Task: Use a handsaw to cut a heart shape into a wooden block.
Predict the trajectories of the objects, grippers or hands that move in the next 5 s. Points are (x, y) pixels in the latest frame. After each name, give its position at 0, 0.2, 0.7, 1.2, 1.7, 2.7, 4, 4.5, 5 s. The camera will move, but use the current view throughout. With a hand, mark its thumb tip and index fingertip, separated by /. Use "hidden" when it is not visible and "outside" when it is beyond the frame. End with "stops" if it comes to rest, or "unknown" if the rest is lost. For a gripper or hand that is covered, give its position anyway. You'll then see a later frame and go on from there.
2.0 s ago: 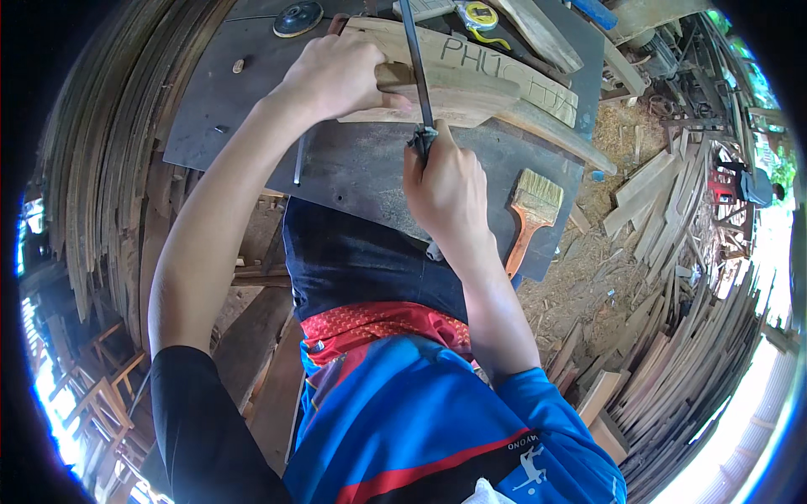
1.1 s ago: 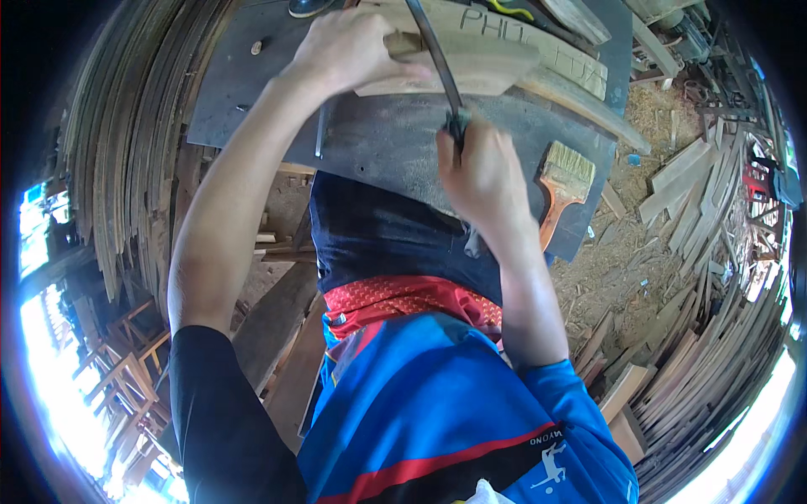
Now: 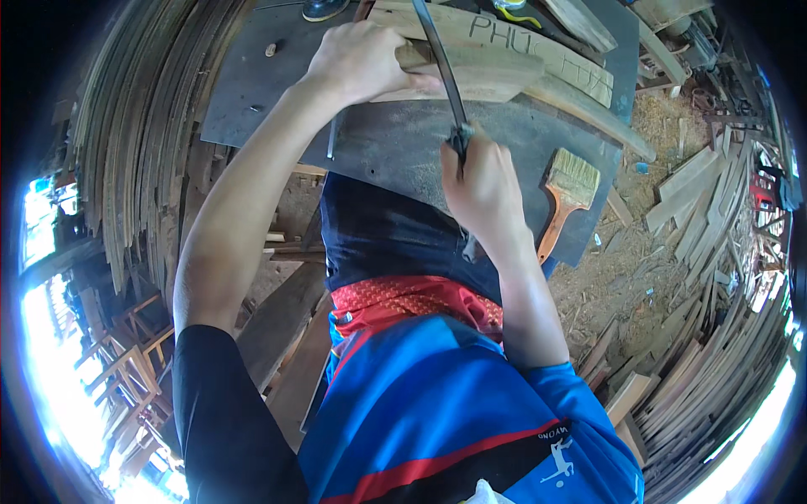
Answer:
wooden block with heart outline: (460, 73) (460, 70) (457, 77) (460, 94) (454, 122) (456, 103) (442, 111) (449, 97) (449, 86)
long narrow saw blade: (443, 66) (426, 44) (439, 87) (444, 107) (424, 135) (431, 112) (413, 123) (417, 93) (416, 74)
dark grey cloth: (459, 141) (437, 89) (470, 159) (486, 202) (465, 235) (453, 196) (449, 223) (438, 172) (434, 149)
left hand: (424, 87)/(397, 55) (422, 83)/(385, 52) (422, 95)/(391, 56) (420, 110)/(391, 76) (409, 134)/(410, 102) (412, 116)/(396, 84) (403, 118)/(398, 80) (409, 109)/(401, 72) (415, 102)/(385, 64)
right hand: (447, 145)/(457, 144) (425, 100)/(443, 98) (456, 172)/(476, 172) (468, 212)/(489, 199) (449, 247)/(464, 219) (437, 205)/(456, 187) (428, 226)/(450, 207) (426, 185)/(445, 168) (422, 166)/(444, 147)

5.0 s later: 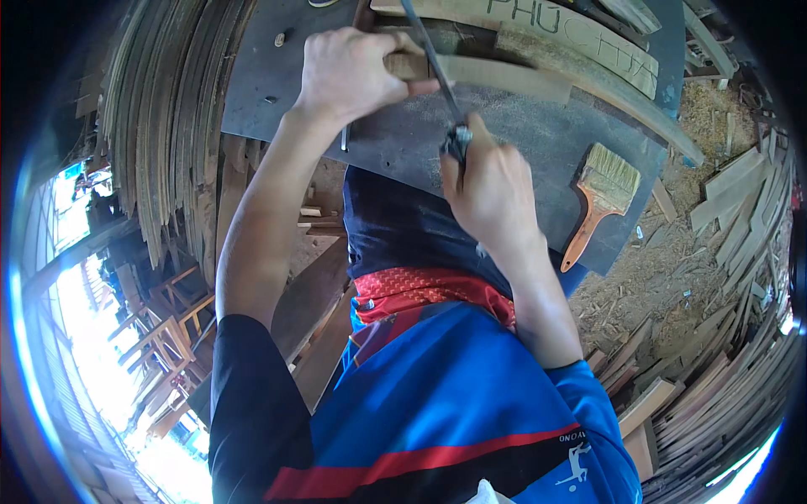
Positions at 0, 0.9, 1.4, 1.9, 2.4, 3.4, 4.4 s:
wooden block with heart outline: (473, 72) (478, 74) (479, 53) (478, 82) (491, 57) (488, 69) (490, 67)
long narrow saw blade: (434, 60) (448, 91) (442, 48) (441, 60) (455, 58) (468, 85) (464, 78)
dark grey cloth: (456, 141) (476, 192) (451, 108) (460, 140) (457, 114) (492, 189) (477, 169)
left hand: (436, 90)/(401, 50) (442, 91)/(403, 53) (445, 75)/(407, 27) (427, 91)/(430, 53) (458, 72)/(431, 40) (458, 81)/(425, 42) (451, 80)/(407, 44)
right hand: (444, 159)/(467, 139) (459, 201)/(481, 188) (439, 133)/(464, 121) (453, 152)/(466, 140) (445, 134)/(470, 121) (462, 176)/(479, 157) (461, 175)/(485, 165)

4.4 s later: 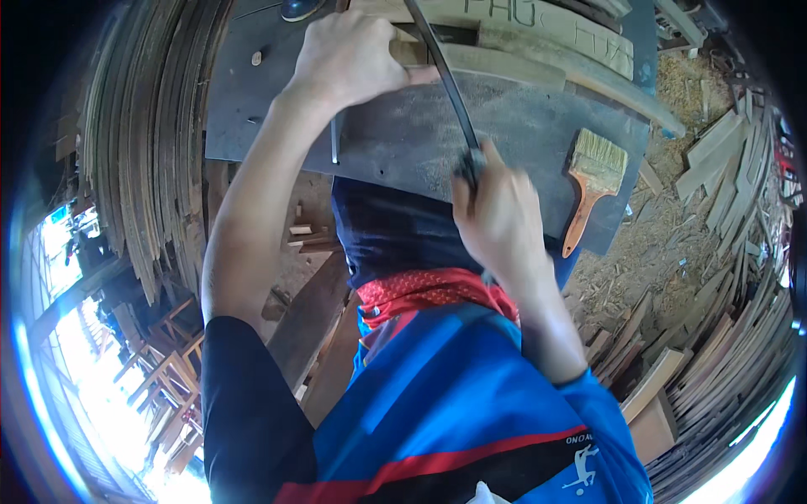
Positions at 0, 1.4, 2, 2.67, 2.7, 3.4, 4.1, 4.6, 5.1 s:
wooden block with heart outline: (469, 62) (467, 53) (492, 72) (445, 115) (445, 115) (423, 126) (426, 126) (424, 139) (443, 149)
long narrow saw blade: (446, 76) (448, 65) (678, 206) (538, 91) (537, 80) (562, 44) (555, 54) (547, 71) (566, 17)
dark grey cloth: (469, 166) (478, 161) (606, 326) (564, 207) (562, 201) (555, 177) (570, 184) (557, 205) (598, 77)
left hand: (431, 79)/(383, 47) (433, 68)/(380, 33) (444, 88)/(415, 53) (400, 149)/(414, 102) (400, 151)/(413, 104) (426, 163)/(306, 93) (414, 144)/(341, 53) (388, 134)/(341, 87) (372, 140)/(364, 123)
right hand: (454, 174)/(477, 161) (457, 164)/(479, 157) (630, 285)/(620, 294) (534, 191)/(554, 211) (531, 188)/(554, 208) (509, 165)/(536, 170) (515, 182)/(543, 173) (503, 214)/(531, 192) (583, 80)/(615, 70)

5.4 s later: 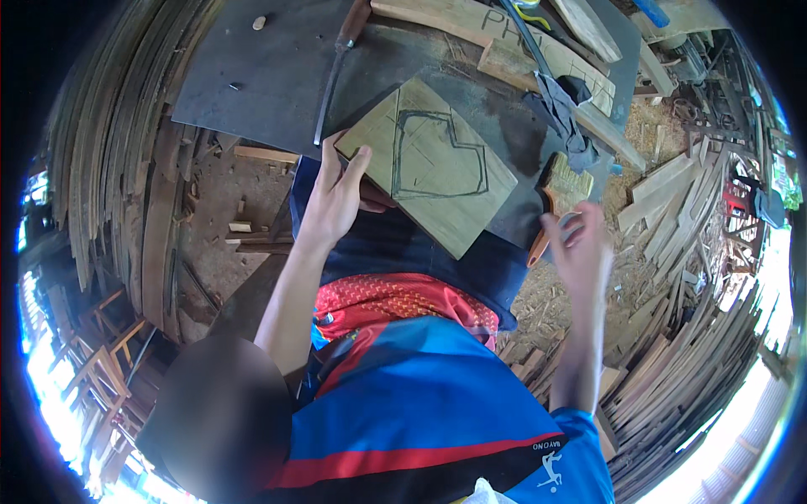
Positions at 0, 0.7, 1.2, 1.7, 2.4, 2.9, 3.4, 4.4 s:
wooden block with heart outline: (429, 164) (416, 179) (402, 179) (399, 178) (405, 177) (428, 183) (426, 201) (426, 201)
long narrow saw blade: (530, 40) (530, 40) (530, 40) (530, 40) (530, 40) hidden hidden (509, 26)
dark grey cloth: (564, 116) (564, 116) (564, 116) (564, 116) (564, 116) (564, 116) (564, 116) (547, 109)
paintbrush with orange handle: (562, 197) (562, 237) (431, 230) (425, 231) (428, 225) (436, 206) (549, 206) (558, 203)
left hand: (359, 146)/(352, 131) (355, 178)/(356, 168) (355, 175)/(369, 183) (357, 177)/(371, 185) (352, 177)/(366, 183) (346, 179)/(359, 187) (351, 210)/(335, 167) (346, 228)/(333, 185)
right hand: (554, 216)/(578, 208) (563, 257)/(563, 244) (436, 215)/(442, 215) (440, 226)/(438, 224) (467, 190)/(460, 184) (471, 210)/(473, 201) (598, 223)/(575, 206) (543, 118)/(550, 127)

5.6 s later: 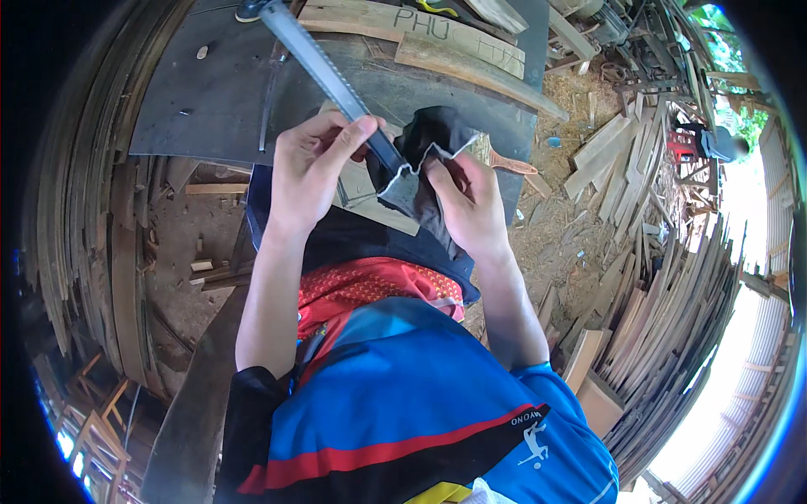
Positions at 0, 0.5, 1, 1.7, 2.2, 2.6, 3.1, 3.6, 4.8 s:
wooden block with heart outline: (366, 192) (366, 192) (366, 192) (366, 192) (366, 192) (366, 192) (366, 192) (396, 110) (416, 131)
long narrow saw blade: (330, 81) (353, 89) (439, 61) (460, 32) (516, 50) (481, 37) (475, 137) (409, 95) (358, 76)
dark grey cloth: (426, 164) (406, 198) (417, 170) (423, 159) (428, 172) (411, 174) (478, 226) (448, 216) (384, 146)
left hand: (370, 123)/(375, 134) (376, 133)/(382, 141) (374, 197)/(382, 162) (403, 191)/(412, 202) (415, 212)/(427, 210) (401, 212)/(384, 159) (320, 213)/(325, 154) (351, 116)/(339, 91) (313, 89)/(311, 112)
right hand: (426, 165)/(421, 167) (388, 214)/(392, 204) (419, 169)/(411, 157) (471, 153)/(471, 113) (429, 157)/(408, 145) (394, 182)/(373, 177) (460, 225)/(459, 235) (429, 215)/(431, 226) (376, 155)/(383, 170)

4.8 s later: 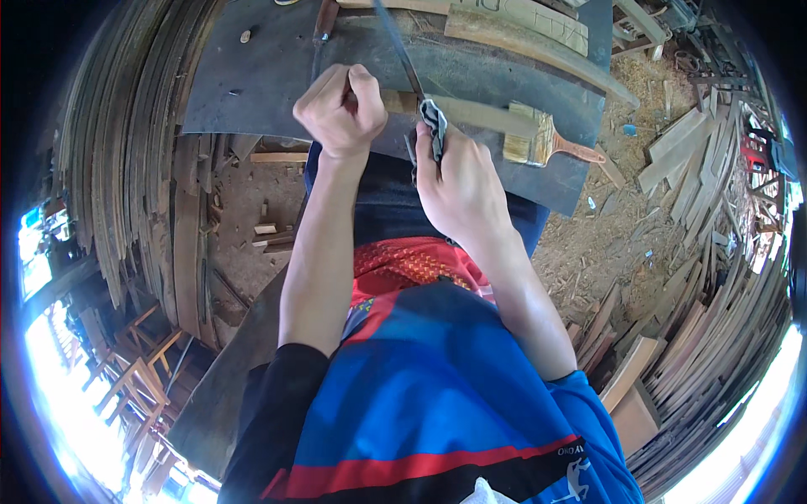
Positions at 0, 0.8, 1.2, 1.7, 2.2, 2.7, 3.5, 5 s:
wooden block with heart outline: (456, 112) (416, 115) (359, 71) (397, 85) (450, 76) (501, 108) (490, 155) (480, 93)
long narrow saw blade: (402, 53) (440, 90) (452, 61) (456, 63) (473, 36) (427, 26) (440, 40) (455, 97)
dark grey cloth: (430, 126) (459, 179) (471, 139) (454, 153) (477, 126) (463, 128) (476, 130) (475, 187)
left hand: (356, 68)/(357, 91) (373, 45)/(376, 62) (391, 37)/(382, 57) (407, 68)/(392, 84) (437, 58)/(416, 73) (409, 77)/(402, 89) (452, 108)/(421, 101) (425, 116)/(400, 85)
right hand: (423, 134)/(433, 150) (435, 183)/(437, 199) (440, 162)/(460, 170) (436, 155)/(443, 162) (452, 125)/(464, 138) (465, 134)/(475, 133) (467, 138)/(483, 148) (459, 197)/(469, 197)

